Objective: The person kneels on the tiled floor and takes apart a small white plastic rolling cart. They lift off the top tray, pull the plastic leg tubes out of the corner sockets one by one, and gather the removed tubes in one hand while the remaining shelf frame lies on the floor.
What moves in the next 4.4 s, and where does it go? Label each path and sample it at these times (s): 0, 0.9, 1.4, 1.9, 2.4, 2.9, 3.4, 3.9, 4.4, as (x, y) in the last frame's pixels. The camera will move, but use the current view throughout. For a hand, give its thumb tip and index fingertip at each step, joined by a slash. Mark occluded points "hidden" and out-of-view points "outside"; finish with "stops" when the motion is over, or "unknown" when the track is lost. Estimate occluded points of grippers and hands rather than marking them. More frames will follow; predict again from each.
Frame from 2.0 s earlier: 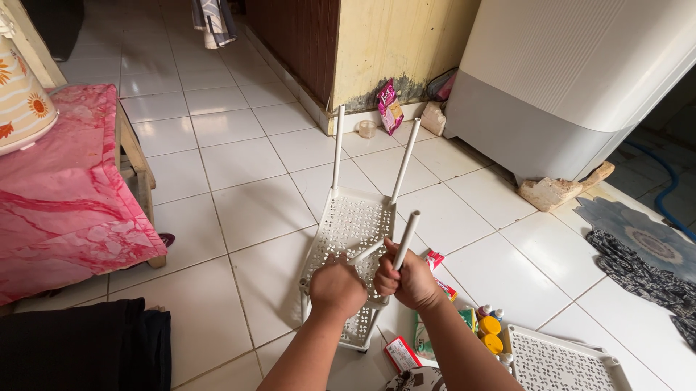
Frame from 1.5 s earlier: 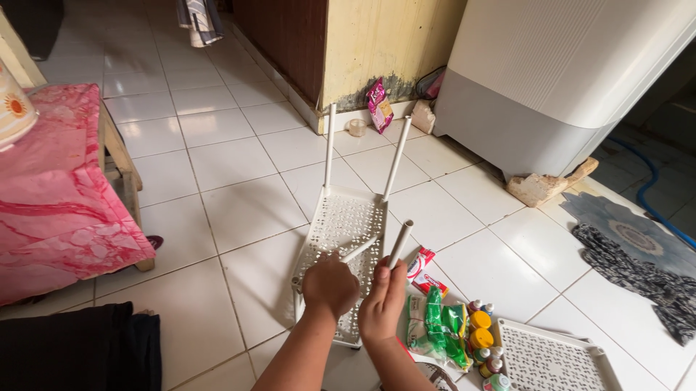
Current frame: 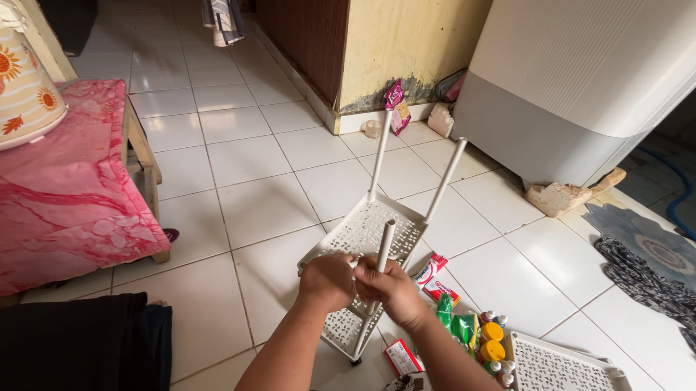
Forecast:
white plastic rolling cart: (365, 241) (363, 240) (366, 238) (365, 237) (365, 238) (367, 267) (357, 275) (338, 273) (338, 273)
white plastic leg tube: (355, 262) (367, 256) (368, 257) (366, 257) (372, 255) (361, 274) (341, 261) (386, 233) (405, 250)
white plastic leg tube: (384, 252) (400, 247) (394, 255) (382, 255) (436, 231) (470, 226) (457, 236) (445, 261) (424, 266)
left hand: (348, 279)/(347, 268) (350, 269)/(348, 255) (353, 270)/(351, 257) (352, 274)/(351, 258) (358, 275)/(351, 259) (337, 293)/(343, 281) (330, 282)/(334, 273) (381, 272)/(355, 226) (403, 306)/(393, 251)
right hand: (362, 268)/(369, 280) (371, 270)/(373, 281) (372, 273)/(363, 279) (361, 277)/(365, 291) (409, 236)/(410, 255) (451, 229)/(457, 217) (440, 242)/(439, 240) (414, 267)/(414, 255) (403, 276)/(397, 265)

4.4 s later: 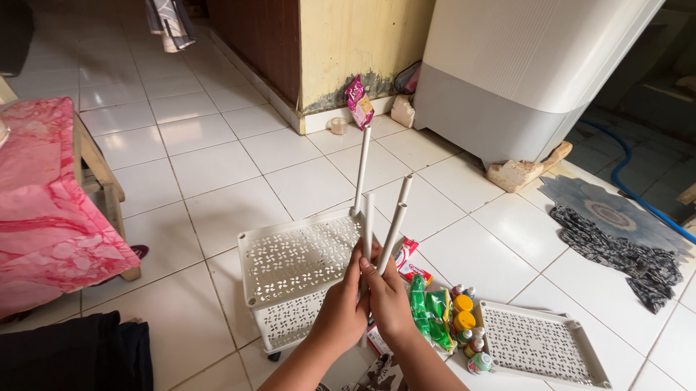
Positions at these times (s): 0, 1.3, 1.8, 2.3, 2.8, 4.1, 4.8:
white plastic rolling cart: (306, 267) (306, 263) (310, 252) (309, 247) stops
white plastic leg tube: (368, 237) (354, 242) (334, 234) (326, 227) stops
white plastic leg tube: (387, 250) (361, 251) (348, 239) (341, 230) stops
white plastic leg tube: (402, 198) (388, 227) (376, 236) (374, 230) (368, 227) (376, 224) (374, 227)
left hand: (370, 289)/(356, 239) (349, 281)/(348, 287) (336, 282)/(334, 276) (335, 272)/(333, 260) (335, 277)/(332, 272) stops
right hand: (368, 262)/(362, 252) (382, 226)/(378, 253) (361, 252)/(373, 261) (370, 242)/(362, 258) (366, 242)/(377, 259) (363, 235)/(357, 241) (363, 229)/(363, 241)

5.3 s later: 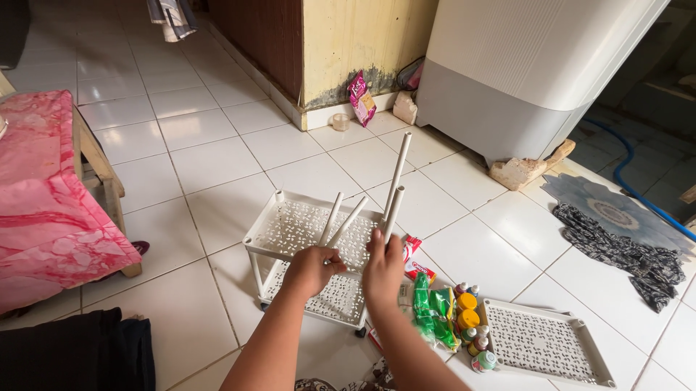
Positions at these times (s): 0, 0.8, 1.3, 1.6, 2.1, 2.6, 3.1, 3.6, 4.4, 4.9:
white plastic leg tube: (329, 222) (334, 224) (336, 225) (335, 227) (331, 225) (330, 224) (336, 214) (390, 256) (401, 302) hidden
white plastic leg tube: (345, 225) (349, 230) (349, 232) (348, 233) (345, 229) (344, 228) (347, 214) (403, 250) (408, 300) hidden
white plastic leg tube: (389, 224) (381, 226) (394, 229) (371, 239) (423, 230) (423, 212) (395, 259) (405, 283) (411, 326) (508, 366)
left hand: (345, 268)/(336, 267) (342, 274)/(337, 263) (340, 275)/(335, 266) (339, 275)/(334, 266) (339, 273)/(332, 267) (337, 269)/(330, 268) (344, 251)/(332, 218) (399, 285)/(399, 285) (411, 303)/(418, 308) (464, 351)/(454, 342)
right hand: (377, 233)/(371, 243) (360, 248)/(362, 257) (367, 250)/(373, 261) (353, 255)/(356, 270) (397, 229)/(394, 237) (402, 212)/(400, 222) (388, 247)/(384, 260) (405, 267)/(389, 276) (417, 321)/(401, 318) (495, 367)/(490, 369)

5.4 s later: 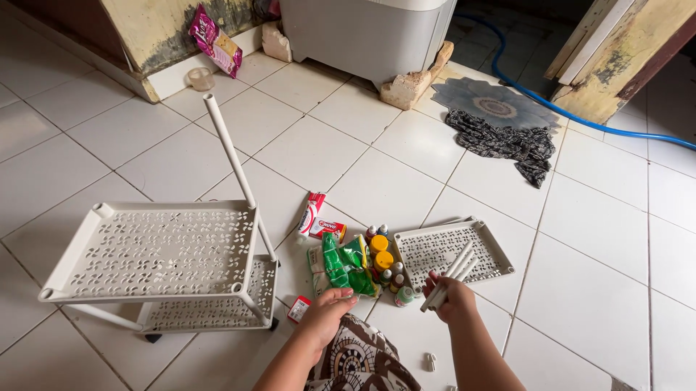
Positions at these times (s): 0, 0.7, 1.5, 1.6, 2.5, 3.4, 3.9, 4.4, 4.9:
white plastic rolling cart: (165, 264) (165, 264) (165, 264) (150, 254) (162, 234) (172, 224) (184, 226) (174, 226) (179, 225)
white plastic leg tube: (448, 278) (431, 241) hidden hidden hidden hidden hidden hidden hidden
white plastic leg tube: (231, 151) (231, 151) (231, 151) (220, 141) (198, 206) (192, 206) (207, 204) (192, 210) (190, 210)
left hand: (354, 299)/(352, 297) (336, 297)/(340, 295) (232, 273)/(212, 256) (236, 280)/(206, 261) (201, 272)/(194, 248) (178, 263)/(202, 240) (188, 256)/(202, 249) (186, 258)/(206, 242) (185, 258)/(208, 241)
right hand: (442, 278)/(437, 275) (435, 263)/(432, 261) (244, 184)/(253, 156) (232, 185)/(237, 163) (200, 211)/(201, 229) (199, 226)/(200, 230) (209, 226)/(201, 238) (195, 224)/(199, 237) (184, 217)/(188, 242)

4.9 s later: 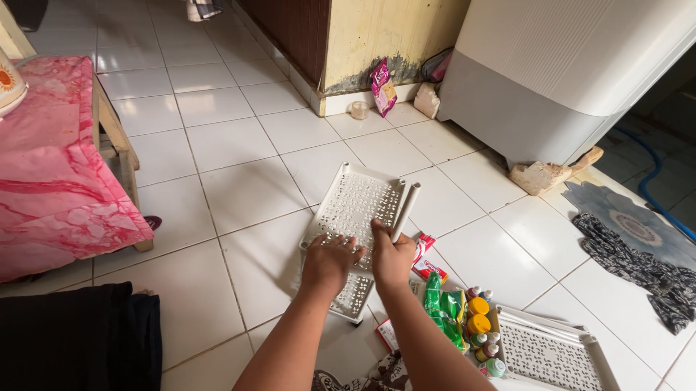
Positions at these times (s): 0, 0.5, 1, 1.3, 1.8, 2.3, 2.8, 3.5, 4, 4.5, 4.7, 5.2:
white plastic rolling cart: (355, 227) (354, 225) (356, 225) (356, 226) (359, 226) (356, 227) (357, 227) (363, 232) (364, 236) (362, 236) (347, 240) (351, 244)
white plastic leg tube: (400, 222) (398, 223) (397, 221) (395, 221) (383, 217) (376, 226) (390, 223) (537, 334) (546, 354) (554, 343) stops
left hand: (347, 254)/(363, 247) (350, 252)/(362, 249) (353, 255)/(359, 252) (344, 254)/(358, 251) (347, 259)/(358, 258) (349, 261)/(351, 260) (334, 262)/(351, 261) (328, 263)/(360, 252) (329, 267)/(359, 256) (340, 273)/(344, 234) (307, 265)/(278, 241) (304, 257)/(297, 249)
right hand: (376, 224)/(370, 242) (373, 229)/(374, 247) (372, 231)/(369, 254) (368, 253)/(376, 259) (367, 239)/(360, 251) (364, 243)/(356, 256) (361, 239)/(355, 249) (528, 334)/(522, 326) (534, 355)/(530, 354) (386, 282)/(380, 273) (365, 287)/(364, 275) (363, 290)/(352, 288)

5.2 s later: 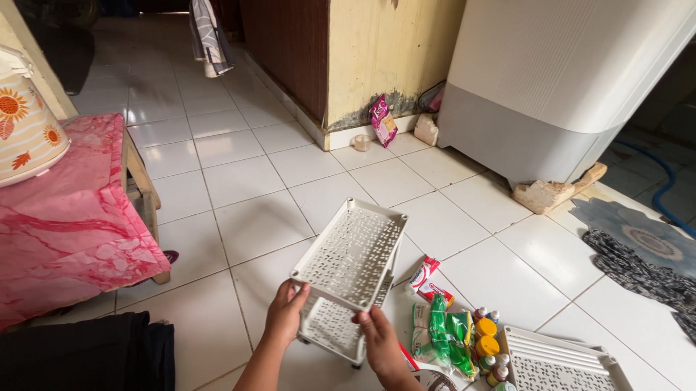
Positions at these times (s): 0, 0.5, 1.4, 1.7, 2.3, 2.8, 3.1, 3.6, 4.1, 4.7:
white plastic rolling cart: (350, 269) (355, 279) (368, 282) (369, 282) (371, 284) (371, 282) (365, 270) (355, 282) (357, 273) (351, 280)
left hand: (307, 284)/(301, 278) (313, 257)/(323, 273) (333, 267)/(341, 286) (332, 259)/(338, 287) (334, 253)/(336, 284) (337, 264)/(348, 287) (362, 272)/(365, 278) (330, 278)/(332, 277) (272, 263)/(276, 259) (270, 246)/(276, 232)
right hand: (363, 313)/(354, 312) (400, 271)/(384, 285) (428, 269)/(415, 298) (427, 267)/(416, 297) (433, 265)/(422, 298) (427, 279)/(444, 276) (368, 280)/(364, 273) (369, 274)/(362, 283) (421, 251)/(411, 266) (429, 252)/(419, 275)

